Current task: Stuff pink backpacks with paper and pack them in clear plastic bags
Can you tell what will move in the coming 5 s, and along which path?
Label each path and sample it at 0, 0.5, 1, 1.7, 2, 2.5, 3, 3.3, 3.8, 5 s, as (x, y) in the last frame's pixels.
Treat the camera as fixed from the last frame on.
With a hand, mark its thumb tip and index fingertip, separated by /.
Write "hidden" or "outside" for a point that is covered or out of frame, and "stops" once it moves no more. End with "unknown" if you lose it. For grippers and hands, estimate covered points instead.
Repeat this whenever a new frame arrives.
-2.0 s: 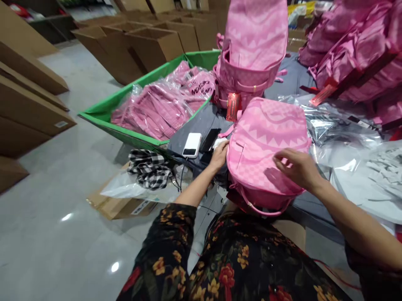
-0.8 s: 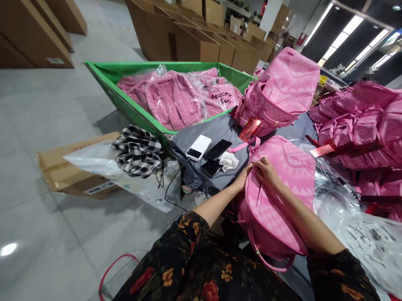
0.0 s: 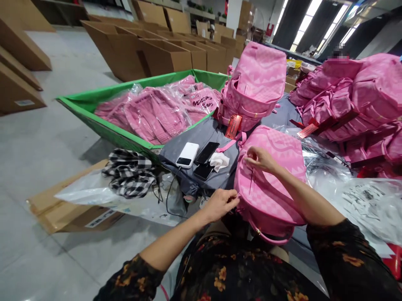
pink patterned backpack: (271, 180) (277, 180) (285, 183) (281, 182) (278, 178) (277, 171) (275, 173) (276, 172) (272, 182) (281, 172)
left hand: (237, 201)/(231, 207) (245, 200)/(240, 207) (249, 205)/(242, 212) (256, 205)/(242, 213) (247, 179)/(238, 187) (270, 206)/(268, 199) (272, 207)/(277, 203) (271, 208)/(273, 204) (269, 224)/(266, 227) (305, 223)/(302, 227)
right hand: (245, 160)/(244, 157) (256, 210)/(253, 211) (266, 230)/(263, 221) (249, 229)/(250, 228) (287, 225)/(291, 229) (275, 212)/(281, 211) (282, 215)/(277, 221) (280, 212)/(279, 213) (308, 198)/(305, 201) unknown

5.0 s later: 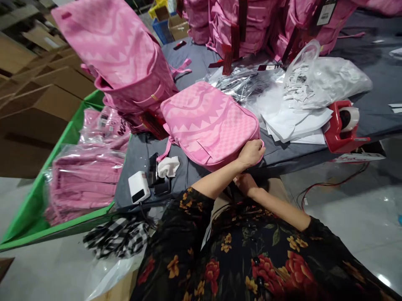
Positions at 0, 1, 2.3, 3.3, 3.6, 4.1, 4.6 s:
pink patterned backpack: (210, 127) (208, 125) (200, 125) (188, 121) (187, 124) (186, 124) (198, 132)
left hand: (260, 148)/(259, 154) (244, 156)/(243, 157) (223, 177)/(227, 179) (198, 161)/(197, 158) (191, 166)/(194, 164) (196, 167)/(196, 167) (226, 177)/(228, 178)

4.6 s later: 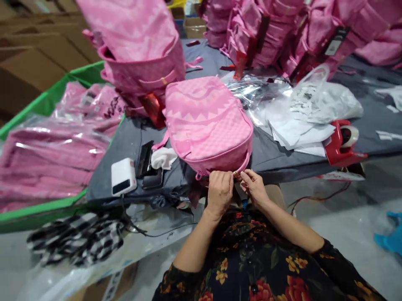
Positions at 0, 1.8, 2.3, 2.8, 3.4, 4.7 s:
pink patterned backpack: (209, 125) (210, 138) (202, 135) (204, 131) stops
right hand: (238, 174)/(238, 178) (203, 199)/(199, 195) (313, 153)/(310, 152) (311, 149)/(312, 144) (302, 136)/(299, 136) (299, 154)/(293, 146)

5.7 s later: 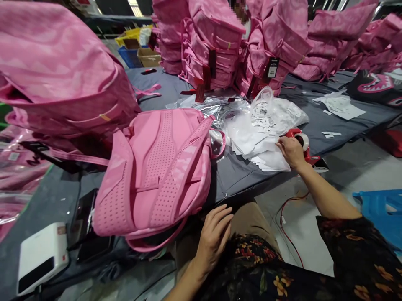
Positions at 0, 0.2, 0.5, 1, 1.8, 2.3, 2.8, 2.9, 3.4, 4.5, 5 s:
white tissue paper sheet: (271, 156) (273, 206) (256, 227) (230, 210) (220, 218) (206, 222) (196, 221) (195, 222) (206, 211) (194, 217) (196, 221)
left hand: (227, 222)/(234, 212) (250, 217)/(239, 190) (248, 214)/(243, 208) (201, 223)/(198, 214) (220, 216)/(222, 215) (197, 228)/(198, 223) (195, 224)/(196, 220) (193, 226)/(193, 220) (194, 212)/(194, 210) (192, 215)/(191, 214) (193, 218)/(197, 219)
right hand: (274, 144)/(276, 147) (257, 183)/(262, 186) (248, 215)/(246, 201) (231, 199)/(231, 201) (201, 199)/(205, 202) (196, 212)/(201, 202) (195, 212)/(200, 202) (194, 213)/(200, 203) (202, 197)/(203, 197) (199, 225)/(192, 225) (197, 215)/(195, 215)

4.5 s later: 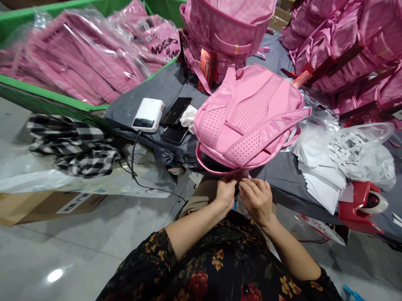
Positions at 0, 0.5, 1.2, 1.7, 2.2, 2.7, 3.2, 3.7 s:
white tissue paper sheet: (242, 178) (241, 181) (246, 185) (248, 188) stops
left hand: (244, 176)/(240, 173) (243, 178)/(241, 180) (245, 177)/(244, 172) (243, 176)/(243, 174) (249, 179)/(246, 178) (251, 180)/(246, 177) (256, 180)/(251, 177) (248, 177)/(246, 174)
right hand: (242, 186)/(238, 181) (245, 178)/(242, 177) (242, 176)/(243, 179) (288, 183)/(287, 181) (372, 220)/(367, 227) (365, 228)/(366, 240) (252, 180)/(255, 184) (255, 177)/(255, 179)

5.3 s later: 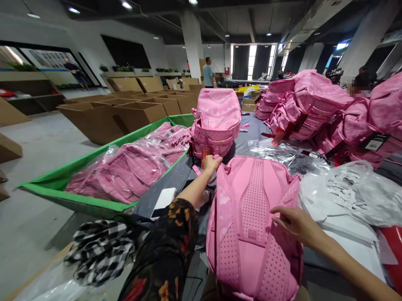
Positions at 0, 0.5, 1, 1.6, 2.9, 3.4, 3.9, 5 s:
pink patterned backpack: (256, 226) (253, 224) (250, 220) (251, 223) (252, 220) (250, 221) (252, 238) (252, 235)
left hand: (223, 157)/(216, 159) (226, 156)/(220, 156) (244, 156)/(237, 161) (282, 178)/(284, 179) (264, 241)/(268, 249) (240, 155)/(237, 160) (239, 184)/(242, 180) (263, 192)/(259, 174)
right hand: (274, 217)/(271, 215) (225, 165)/(222, 163) (234, 287)/(233, 260) (291, 166)/(293, 169) (257, 156)/(265, 160) (259, 167)/(260, 160) (265, 186)/(261, 180) (269, 176)/(270, 171)

